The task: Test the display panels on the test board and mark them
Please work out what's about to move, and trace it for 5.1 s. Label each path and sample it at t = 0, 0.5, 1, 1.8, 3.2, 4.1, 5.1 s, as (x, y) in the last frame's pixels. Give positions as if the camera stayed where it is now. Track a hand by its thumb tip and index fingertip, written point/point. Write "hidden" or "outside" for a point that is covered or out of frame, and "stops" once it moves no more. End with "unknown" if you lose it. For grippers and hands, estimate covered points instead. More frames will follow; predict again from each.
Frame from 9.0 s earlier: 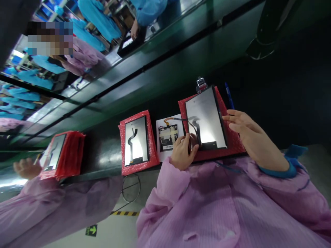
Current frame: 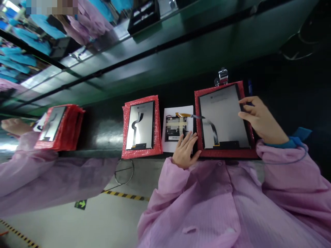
display panel with ribbon cable: (228, 117) (220, 120) (220, 120) (220, 120) (193, 123) (140, 128) (140, 128)
red bubble wrap sleeve: (224, 121) (224, 121) (224, 121) (224, 121) (193, 123) (142, 129) (142, 129)
left hand: (200, 150)/(199, 137) (187, 115)/(188, 111) (192, 121)/(191, 126) (172, 114)/(174, 111) (171, 140)/(168, 136) (122, 150)/(117, 147) (183, 154)/(180, 153)

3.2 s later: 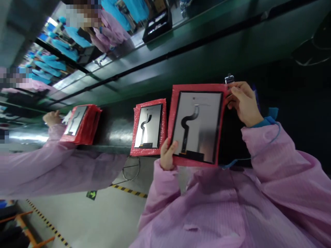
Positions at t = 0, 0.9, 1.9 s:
display panel with ribbon cable: (197, 127) (148, 129) (148, 129)
red bubble wrap sleeve: (197, 126) (149, 130) (149, 130)
left hand: (176, 141)/(173, 138) (131, 148)/(127, 145) (187, 156)/(184, 155)
right hand: (229, 86)/(230, 88) (224, 92)/(230, 73) (207, 112)/(204, 97)

